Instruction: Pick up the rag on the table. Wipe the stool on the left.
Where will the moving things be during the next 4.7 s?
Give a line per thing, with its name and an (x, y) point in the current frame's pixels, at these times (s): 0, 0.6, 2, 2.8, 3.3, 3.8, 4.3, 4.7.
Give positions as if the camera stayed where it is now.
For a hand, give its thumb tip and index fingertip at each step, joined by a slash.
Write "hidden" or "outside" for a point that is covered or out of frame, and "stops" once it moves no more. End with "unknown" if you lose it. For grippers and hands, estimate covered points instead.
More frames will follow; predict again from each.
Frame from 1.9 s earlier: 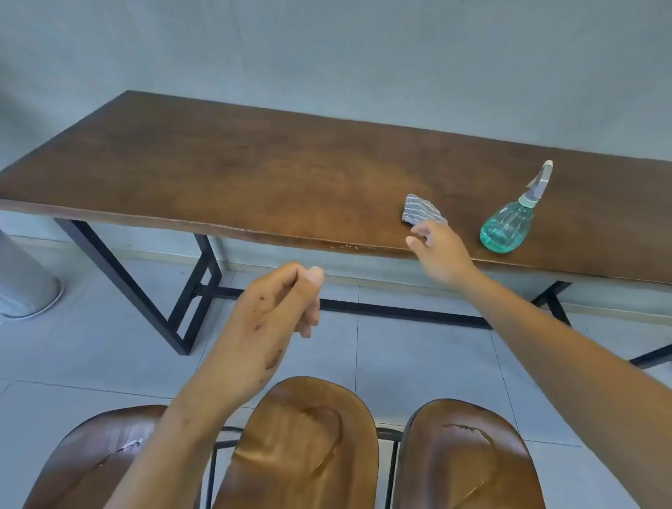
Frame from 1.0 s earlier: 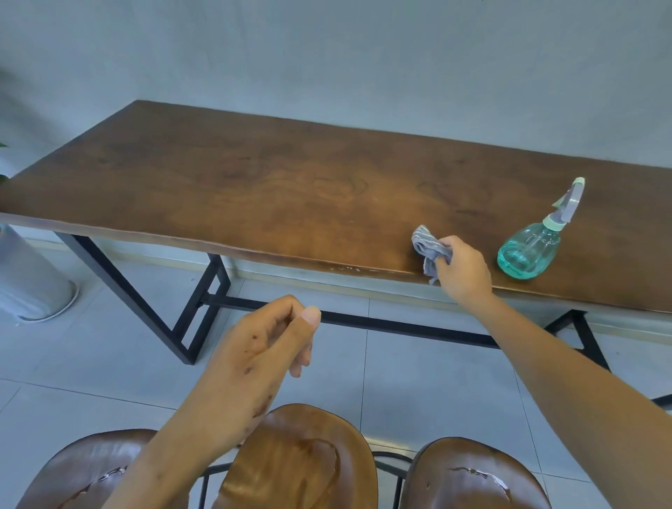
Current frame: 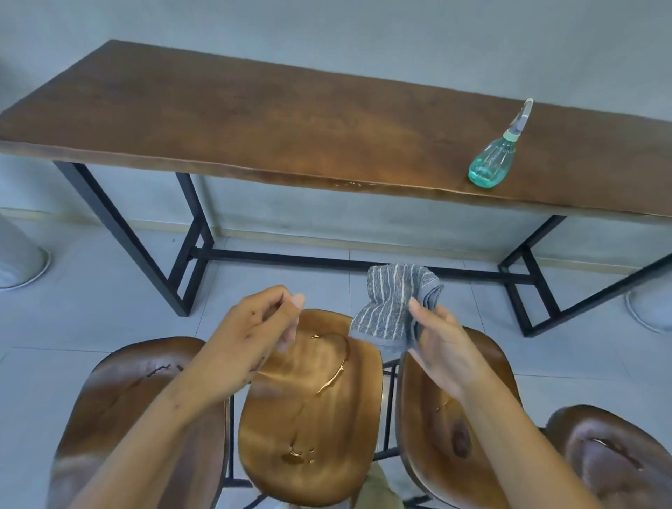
gray striped rag: (395, 304) (369, 407) outside outside (211, 501) (72, 438) (70, 464) (112, 368)
left hand: (306, 289)/(292, 328) (295, 355)/(287, 387) (274, 497)/(270, 508) outside outside outside outside unknown
right hand: (408, 303)/(392, 289) (371, 393)/(366, 381) (337, 501)/(315, 485) outside (218, 492)/(204, 483) (61, 443)/(68, 429) (63, 485)/(43, 467) (93, 388)/(89, 366)

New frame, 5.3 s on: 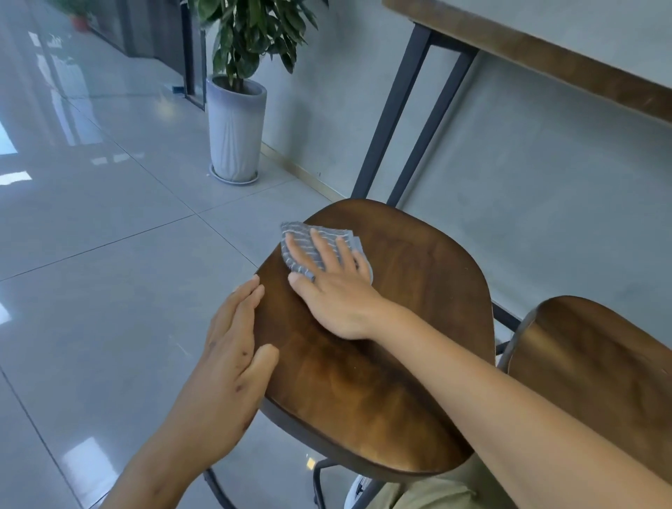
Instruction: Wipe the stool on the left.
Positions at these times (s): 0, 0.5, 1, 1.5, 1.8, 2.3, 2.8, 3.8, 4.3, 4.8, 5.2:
gray striped rag: (322, 250) (349, 224) (285, 299) (318, 259) (334, 276) (304, 375) (348, 266) (370, 232) (387, 231) (394, 238) (436, 238)
left hand: (267, 342)/(265, 278) (247, 333)/(247, 298) (187, 337)/(223, 320) (174, 340)/(208, 322) (173, 322)/(210, 304) (226, 311)/(249, 302) (284, 325)/(289, 296) (279, 347)/(302, 308) stops
right hand: (292, 269)/(287, 236) (315, 227)/(320, 210) (252, 328)/(234, 288) (300, 278)/(287, 248) (286, 289)/(296, 252) (294, 423)/(261, 367) (336, 287)/(320, 255) (361, 252)/(346, 226) (357, 239)/(357, 218) (383, 255)/(373, 231) (409, 245)/(412, 223)

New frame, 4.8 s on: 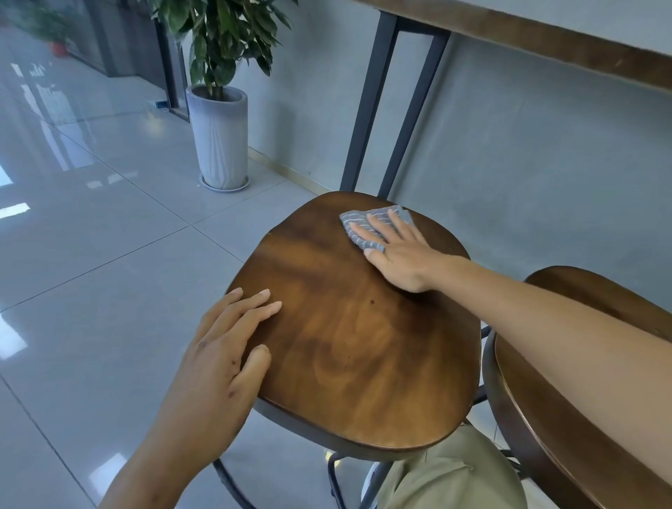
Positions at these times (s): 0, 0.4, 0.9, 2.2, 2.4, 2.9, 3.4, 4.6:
gray striped rag: (375, 226) (418, 222) (391, 288) (356, 384) (360, 401) (416, 310) (402, 346) (422, 292)
left hand: (259, 342)/(284, 301) (260, 343)/(284, 301) (258, 342)/(279, 301) (258, 344)/(278, 302) (259, 344)/(280, 302) (263, 338)/(283, 300) (285, 321)/(297, 293) (294, 335)/(305, 298)
right hand: (365, 244)/(354, 222) (391, 232)/(394, 210) (362, 312)/(357, 272) (320, 421)/(313, 350) (344, 458)/(322, 381) (411, 329)/(385, 300) (398, 378)/(368, 337) (421, 319)/(396, 286)

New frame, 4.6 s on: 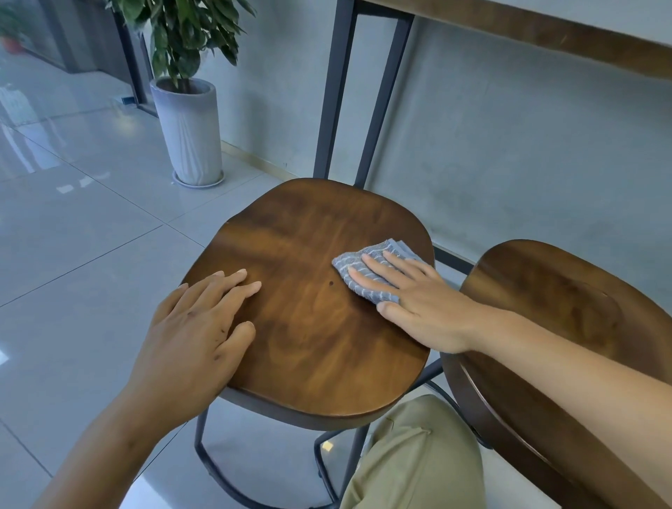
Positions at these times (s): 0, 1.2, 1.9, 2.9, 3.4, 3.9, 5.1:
gray striped rag: (376, 270) (321, 174) (316, 176) (348, 187) (400, 219) (406, 224) (419, 268)
right hand: (376, 295)/(351, 265) (326, 169)/(308, 181) (312, 174)/(313, 175) (340, 185)/(347, 183) (372, 219)/(409, 202) (374, 222)/(416, 204) (376, 254)/(429, 249)

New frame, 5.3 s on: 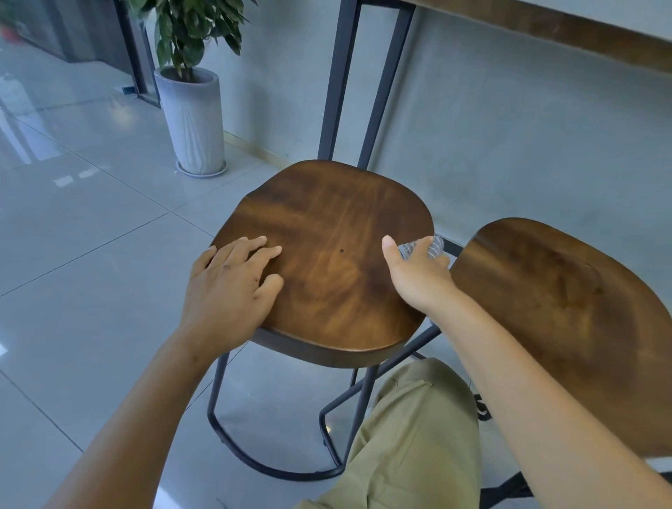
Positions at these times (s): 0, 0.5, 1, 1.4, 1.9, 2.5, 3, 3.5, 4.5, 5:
gray striped rag: (423, 249) (376, 339) (367, 353) (378, 344) (273, 318) (282, 322) (213, 270) (213, 253) (246, 209) (240, 225)
left hand: (270, 272)/(277, 247) (268, 271)/(276, 248) (267, 272)/(276, 248) (266, 271)/(277, 247) (233, 252)/(240, 231) (169, 278)/(166, 248) (127, 275)/(131, 250) (128, 279)/(133, 255) (256, 261)/(269, 250) (263, 276)/(277, 255)
right hand: (388, 235)/(430, 234) (305, 338)/(399, 321) (332, 401)/(342, 350) (382, 362)/(340, 353) (275, 363)/(243, 327) (301, 373)/(251, 329) (173, 309)/(191, 292) (182, 252)/(214, 259) (236, 180)/(256, 202) (220, 219)/(230, 218)

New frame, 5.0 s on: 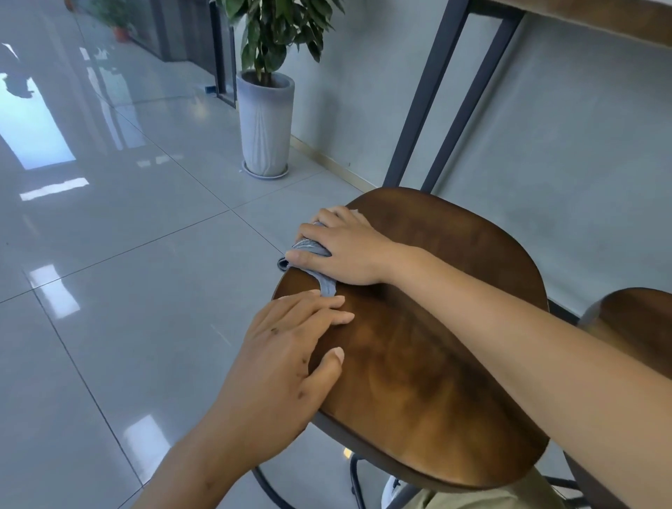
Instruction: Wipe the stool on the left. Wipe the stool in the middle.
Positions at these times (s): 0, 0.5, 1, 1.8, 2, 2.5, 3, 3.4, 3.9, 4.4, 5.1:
gray striped rag: (311, 258) (338, 223) (398, 201) (573, 215) outside (624, 342) (671, 308) (654, 313) (635, 351) (637, 369) outside
left hand: (341, 344)/(356, 313) (343, 342)/(357, 312) (343, 341)/(357, 311) (474, 355)/(481, 325) (569, 392)/(574, 357) (619, 440)/(595, 378) (667, 464)/(605, 377) (652, 457)/(607, 374) (647, 460)/(601, 384) (551, 412)/(557, 357) (541, 410)/(552, 358)
right hand: (292, 252)/(300, 247) (324, 202)/(346, 221) (389, 180)/(411, 196) (578, 195)/(595, 220) outside (629, 333)/(613, 307) (642, 301)/(640, 277) (618, 300)/(624, 281) (609, 346)/(608, 305) (592, 359)/(603, 322) (652, 428)/(637, 368)

